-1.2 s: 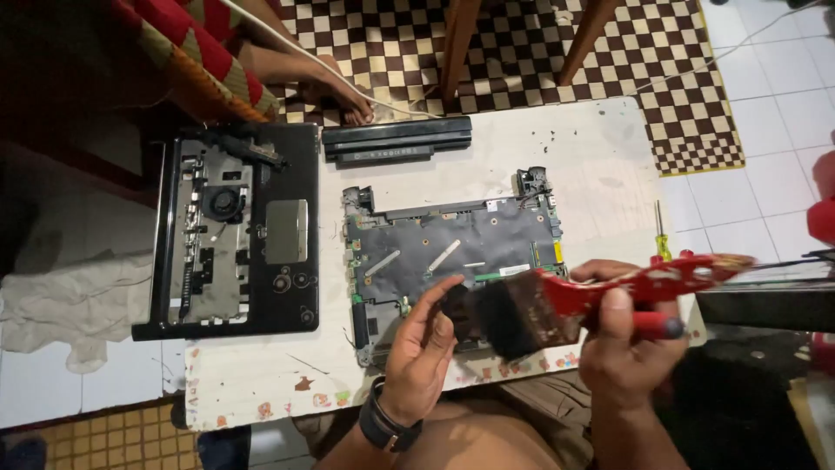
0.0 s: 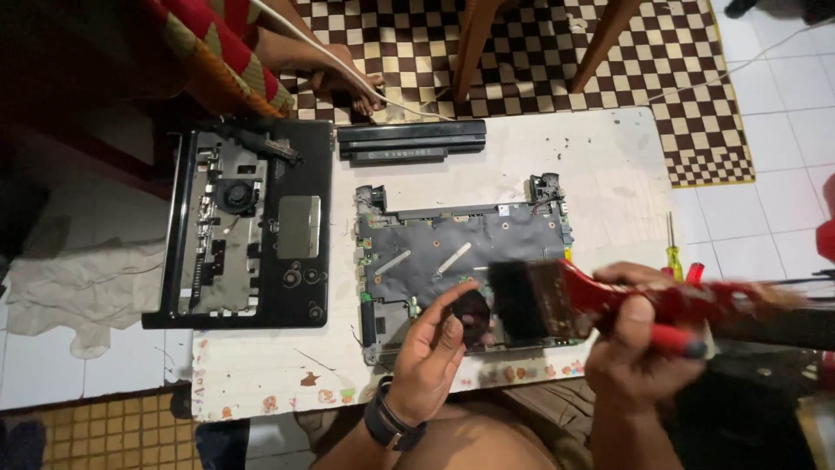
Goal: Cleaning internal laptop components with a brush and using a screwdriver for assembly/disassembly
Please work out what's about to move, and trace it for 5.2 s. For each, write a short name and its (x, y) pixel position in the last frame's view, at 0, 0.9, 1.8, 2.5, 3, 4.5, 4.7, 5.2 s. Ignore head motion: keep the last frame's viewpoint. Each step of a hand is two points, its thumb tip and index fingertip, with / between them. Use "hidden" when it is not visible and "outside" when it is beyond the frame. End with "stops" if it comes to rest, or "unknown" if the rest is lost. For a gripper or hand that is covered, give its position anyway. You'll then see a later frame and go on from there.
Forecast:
red-handled paintbrush: (620, 302) (629, 315) (653, 313) (602, 338) (584, 308) (596, 311) (578, 336) (593, 343)
red screwdriver with black cap: (671, 339) (672, 361) (682, 361) (634, 377) (633, 345) (645, 347) (614, 383) (643, 391)
small black fan cover: (470, 315) (468, 317) (462, 311) (457, 316) (452, 318) (457, 319) (446, 319) (442, 308)
left hand: (457, 323)/(474, 285) (455, 319)/(473, 287) (444, 312)/(470, 282) (437, 296)/(482, 282) (423, 296)/(470, 279) (421, 321)/(457, 290) (402, 297)/(472, 303) (397, 292)/(461, 290)
right hand: (635, 298)/(623, 287) (637, 314)/(637, 294) (655, 309)/(663, 301) (595, 336)/(598, 318) (597, 306)/(590, 294) (609, 306)/(584, 294) (579, 340)/(570, 323) (600, 342)/(567, 327)

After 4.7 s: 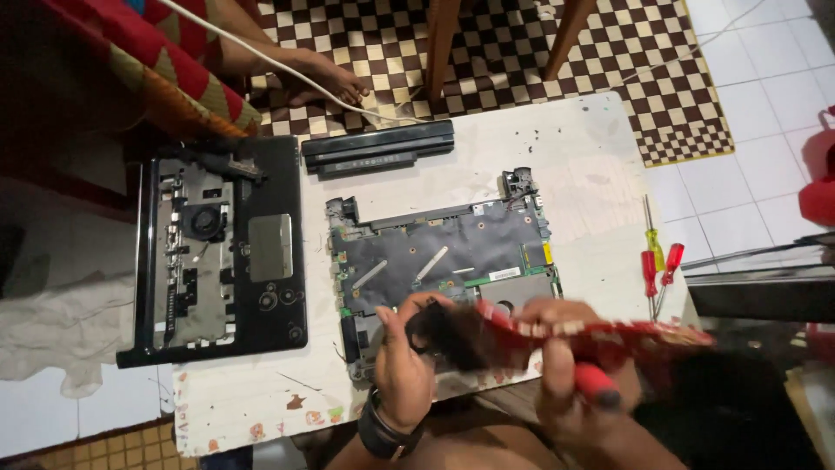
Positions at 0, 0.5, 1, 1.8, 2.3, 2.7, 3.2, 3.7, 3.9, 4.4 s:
red-handled paintbrush: (555, 338) (569, 345) (605, 329) (601, 268) (651, 268) (607, 270) (603, 268) (610, 267) (550, 267) (526, 259)
red screwdriver with black cap: (594, 384) (621, 391) (652, 386) (665, 302) (723, 306) (667, 303) (663, 301) (669, 303) (604, 295) (559, 286)
left hand: (377, 311)/(452, 310) (373, 307)/(439, 298) (372, 301)/(426, 303) (331, 326)/(366, 302) (314, 346)/(350, 318) (304, 351)/(339, 321) (341, 382)/(330, 361) (357, 392)/(338, 365) stops
right hand: (555, 342)/(546, 325) (574, 344)/(543, 329) (611, 332)/(600, 319) (631, 261)/(655, 267) (689, 262)/(721, 271) (631, 266)/(620, 267) (629, 263)/(613, 264) (634, 261)/(626, 263) (563, 263)/(542, 258) (534, 262)/(521, 251)

